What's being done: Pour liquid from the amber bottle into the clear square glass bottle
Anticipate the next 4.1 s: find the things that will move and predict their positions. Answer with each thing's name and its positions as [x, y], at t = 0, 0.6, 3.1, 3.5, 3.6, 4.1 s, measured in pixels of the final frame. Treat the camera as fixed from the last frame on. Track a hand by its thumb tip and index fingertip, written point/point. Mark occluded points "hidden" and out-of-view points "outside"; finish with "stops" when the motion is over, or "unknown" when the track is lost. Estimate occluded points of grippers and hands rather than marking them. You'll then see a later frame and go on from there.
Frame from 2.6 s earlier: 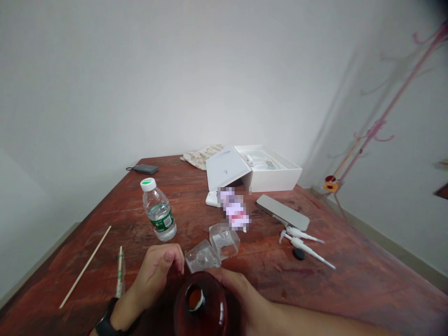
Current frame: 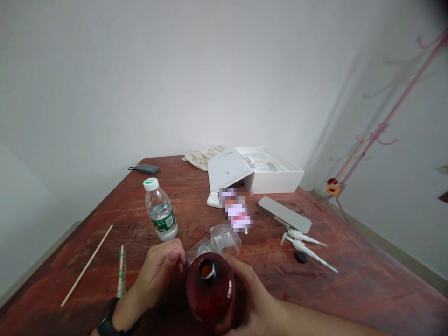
left hand: [177, 250]/[182, 271] [193, 259]/[199, 260] [197, 285]/[208, 248] [198, 287]/[207, 248] stops

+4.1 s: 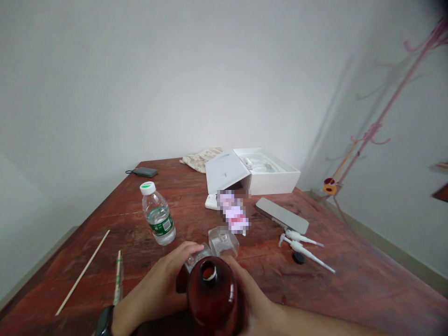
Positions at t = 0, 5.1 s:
clear square glass bottle: [196, 257] [209, 271]
left hand: [196, 294]/[205, 251] [211, 304]/[203, 242]

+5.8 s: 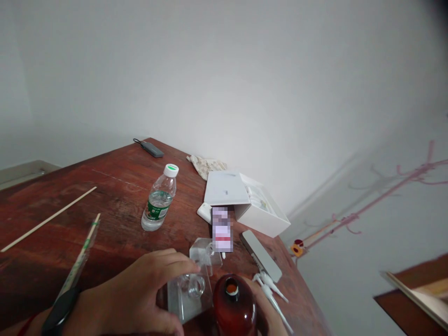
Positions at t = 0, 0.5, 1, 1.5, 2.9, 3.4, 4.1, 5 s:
amber bottle: hidden [231, 308] [228, 308] [230, 314] [233, 320] [234, 319] [236, 318] [236, 315]
clear square glass bottle: [189, 294] [186, 291] [181, 282] [180, 288] [180, 299] [180, 297] stops
left hand: outside/[200, 273] outside/[203, 272] [167, 307]/[199, 256] [169, 319]/[197, 260] outside/[197, 278] [174, 335]/[195, 277] stops

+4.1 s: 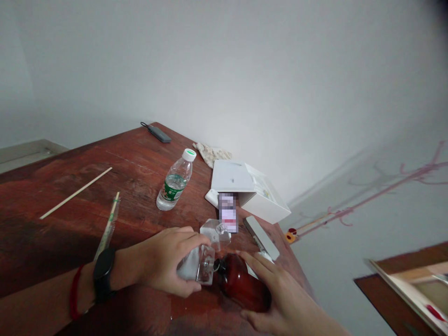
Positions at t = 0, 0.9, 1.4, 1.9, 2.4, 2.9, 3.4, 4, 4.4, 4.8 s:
right hand: [250, 311]/[231, 261] [248, 310]/[232, 256] [246, 310]/[232, 252] stops

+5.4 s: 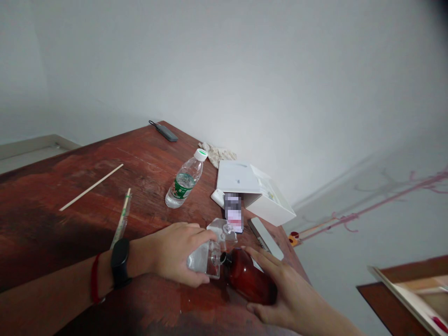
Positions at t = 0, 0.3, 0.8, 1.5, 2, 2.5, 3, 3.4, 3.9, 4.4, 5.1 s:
right hand: [251, 308]/[235, 248] [254, 306]/[236, 250] [252, 306]/[234, 248] [251, 306]/[233, 247] [251, 307]/[234, 246] [253, 306]/[233, 248] [250, 307]/[234, 244] [250, 306]/[232, 245] [251, 302]/[234, 242] [252, 301]/[235, 244] [257, 300]/[234, 244]

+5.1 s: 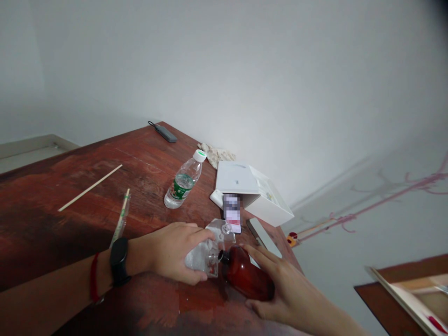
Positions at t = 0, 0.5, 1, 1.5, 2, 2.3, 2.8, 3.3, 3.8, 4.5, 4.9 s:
amber bottle: [248, 273] [248, 273] [248, 273] [248, 273] [248, 272] [247, 272] [247, 272] [247, 272] [247, 272] [240, 271] [237, 277]
left hand: [201, 282]/[213, 243] [202, 281]/[214, 244] [203, 281]/[214, 245] [203, 281]/[213, 244] [204, 280]/[214, 244] [205, 281]/[213, 244] [204, 280]/[213, 243] [203, 280]/[212, 245] [205, 278]/[213, 241] [203, 273]/[213, 242] [201, 274]/[213, 241]
right hand: [256, 299]/[233, 244] [254, 300]/[232, 244] [253, 297]/[231, 242] [252, 297]/[231, 243] [248, 297]/[232, 245] [251, 298]/[233, 248] [247, 300]/[231, 246] [249, 298]/[231, 248] [251, 297]/[234, 244] [243, 297]/[232, 248] [241, 307]/[231, 255]

